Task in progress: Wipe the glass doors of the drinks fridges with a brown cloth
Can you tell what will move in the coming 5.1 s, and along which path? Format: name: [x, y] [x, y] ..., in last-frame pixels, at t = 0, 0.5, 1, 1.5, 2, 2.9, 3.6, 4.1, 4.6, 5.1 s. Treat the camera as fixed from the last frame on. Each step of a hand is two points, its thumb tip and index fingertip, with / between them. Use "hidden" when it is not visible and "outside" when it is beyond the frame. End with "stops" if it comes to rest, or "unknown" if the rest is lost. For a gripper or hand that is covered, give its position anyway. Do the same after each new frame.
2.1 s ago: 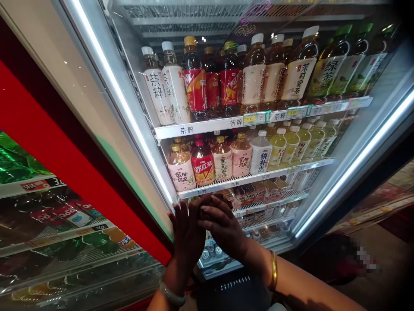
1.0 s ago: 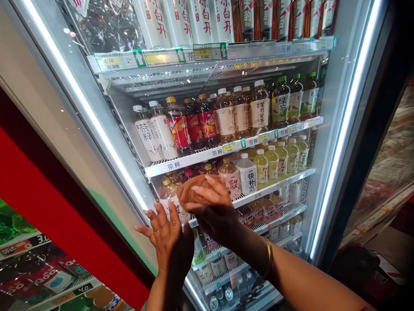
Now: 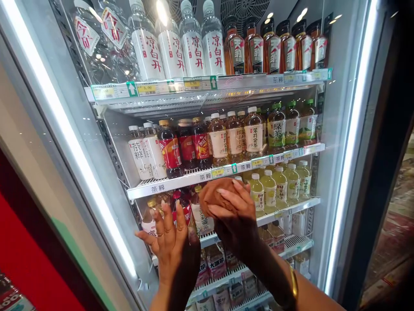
brown cloth: [217, 195] [246, 184] [274, 179] [300, 176] [325, 175] [360, 167] [349, 132] [344, 128] [325, 135] [302, 136]
left hand: [188, 227]/[178, 209] [210, 217]/[209, 193] [236, 212]/[238, 187] [270, 202]/[277, 177] [299, 195]/[308, 170] [332, 178]/[335, 157] [330, 156]/[345, 127] [322, 151]/[337, 121] [304, 152]/[315, 121] [276, 158]/[284, 126]
right hand: [216, 217]/[210, 214] [247, 203]/[243, 198] [272, 196]/[271, 191] [298, 191]/[300, 185] [319, 186]/[323, 181] [348, 173]/[357, 164] [340, 146]/[351, 134] [332, 145]/[343, 133] [316, 152]/[325, 141] [294, 152]/[302, 139]

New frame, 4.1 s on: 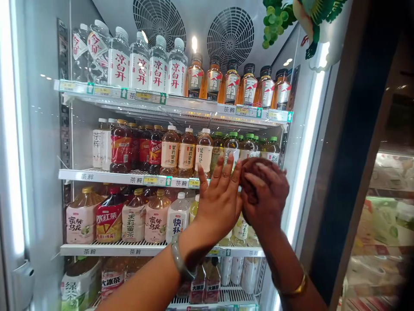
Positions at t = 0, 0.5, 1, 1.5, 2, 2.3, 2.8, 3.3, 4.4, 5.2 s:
brown cloth: [256, 174] [231, 174] [198, 167] [156, 159] [100, 150] [59, 162] [9, 108] outside [83, 65] [126, 53]
left hand: [236, 192]/[242, 164] [212, 187]/[214, 157] [177, 183]/[174, 152] [135, 178]/[127, 146] [81, 175]/[60, 143] [48, 176]/[21, 143] [14, 137]/[2, 102] [0, 97]/[2, 63] [42, 93]/[44, 55] [98, 91]/[100, 49]
right hand: [245, 188]/[249, 178] [225, 190]/[223, 180] [194, 182]/[190, 170] [154, 175]/[146, 162] [102, 171]/[84, 157] [57, 185]/[32, 171] [14, 130]/outside [8, 83]/outside [71, 71]/[84, 60] [118, 72]/[132, 69]

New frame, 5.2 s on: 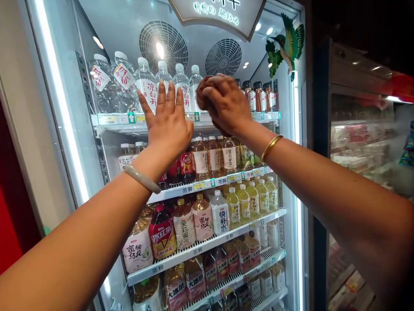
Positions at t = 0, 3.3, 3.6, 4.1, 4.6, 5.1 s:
brown cloth: [208, 92] hidden hidden [298, 106] [301, 115] [301, 122]

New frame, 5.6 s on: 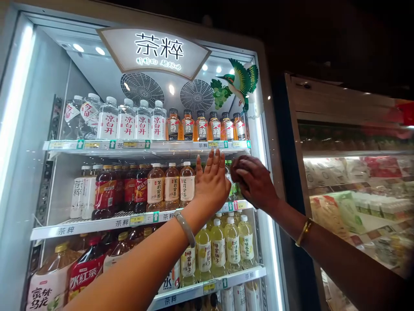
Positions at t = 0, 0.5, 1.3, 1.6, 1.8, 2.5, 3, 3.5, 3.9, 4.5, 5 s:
brown cloth: [239, 169] [239, 178] [240, 193] [228, 191] [220, 208] [204, 208] [162, 221] [128, 233] [89, 238] [44, 271] [9, 287]
left hand: [225, 176]/[225, 152] [226, 186]/[227, 160] [215, 205]/[215, 178] [204, 212]/[204, 185] [202, 215]/[203, 191] [168, 227]/[165, 200] [123, 240]/[121, 212] [76, 255]/[72, 226] [50, 259]/[38, 232] [4, 279]/outside outside
right hand: [242, 177]/[236, 167] [237, 190]/[231, 182] [237, 204]/[232, 194] [226, 205]/[223, 195] [219, 219]/[210, 212] [200, 219]/[196, 207] [156, 238]/[150, 226] [117, 251]/[111, 240] [78, 259]/[69, 248] [29, 291]/[20, 280] outside

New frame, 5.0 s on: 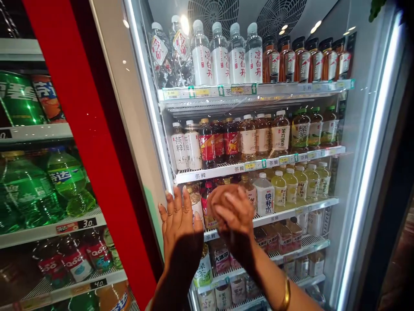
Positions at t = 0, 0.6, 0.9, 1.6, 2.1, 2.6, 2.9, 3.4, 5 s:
brown cloth: [221, 200] [204, 220] [222, 223] [239, 206] [265, 199] [288, 198] [291, 196] [326, 183] hidden
left hand: [191, 213]/[184, 191] [189, 237]/[186, 217] [198, 245]/[196, 227] [213, 238]/[211, 219] [239, 230]/[237, 214] [265, 222]/[268, 203] [278, 219]/[282, 200] [299, 211]/[307, 192] [345, 218]/[348, 199]
right hand: [221, 212]/[216, 206] [205, 236]/[198, 233] [221, 234]/[216, 231] [239, 225]/[237, 220] [264, 215]/[263, 210] [286, 211]/[289, 206] [294, 209]/[296, 206] [323, 195]/[329, 191] unknown

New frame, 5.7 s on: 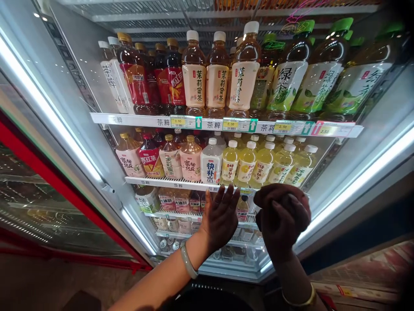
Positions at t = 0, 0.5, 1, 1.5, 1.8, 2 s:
brown cloth: [276, 199] [240, 201] [196, 203] [154, 203] [130, 190] [98, 194]
left hand: [232, 211]/[239, 193] [202, 207]/[202, 188] [169, 206]/[165, 188] [133, 205]/[124, 187] [113, 203]/[98, 186] [92, 202]/[71, 185]
right hand: [257, 207]/[265, 207] [227, 210]/[229, 210] [187, 215]/[183, 214] [146, 216]/[137, 213] [126, 207]/[111, 204] [94, 206]/[78, 206]

